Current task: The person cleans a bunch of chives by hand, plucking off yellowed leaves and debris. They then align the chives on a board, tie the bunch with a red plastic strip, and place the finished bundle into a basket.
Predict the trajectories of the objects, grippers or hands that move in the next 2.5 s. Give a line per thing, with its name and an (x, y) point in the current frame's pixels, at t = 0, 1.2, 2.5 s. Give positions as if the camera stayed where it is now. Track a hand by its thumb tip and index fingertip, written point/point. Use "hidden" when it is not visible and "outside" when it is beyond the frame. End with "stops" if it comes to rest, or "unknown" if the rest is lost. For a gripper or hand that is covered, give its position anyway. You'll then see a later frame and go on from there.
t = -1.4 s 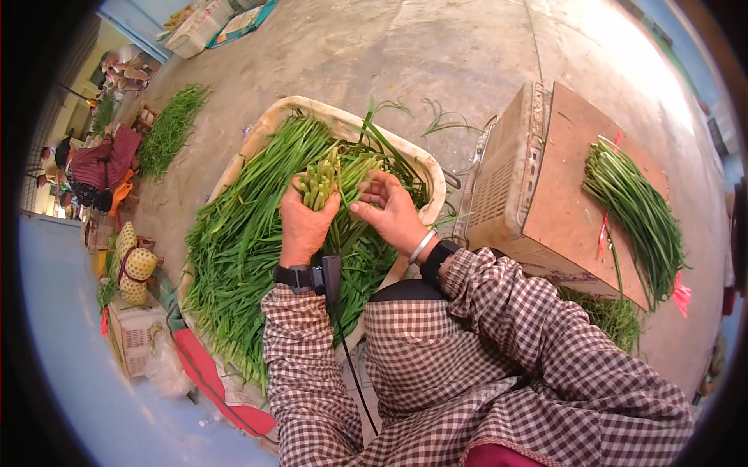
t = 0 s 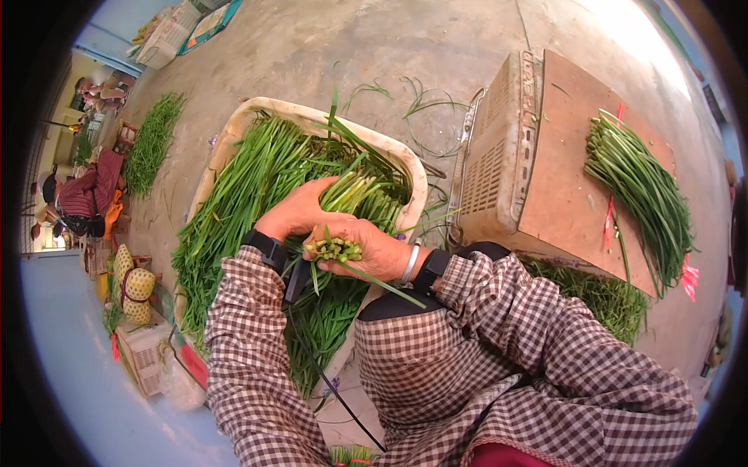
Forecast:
bunch of green chives: (331, 259) outside (628, 326)
left hand: (353, 216)/(344, 178) (423, 373)/(429, 342) (580, 369)/(589, 353)
right hand: (324, 264)/(314, 249) (613, 459)/(595, 447) (656, 322)/(654, 309)

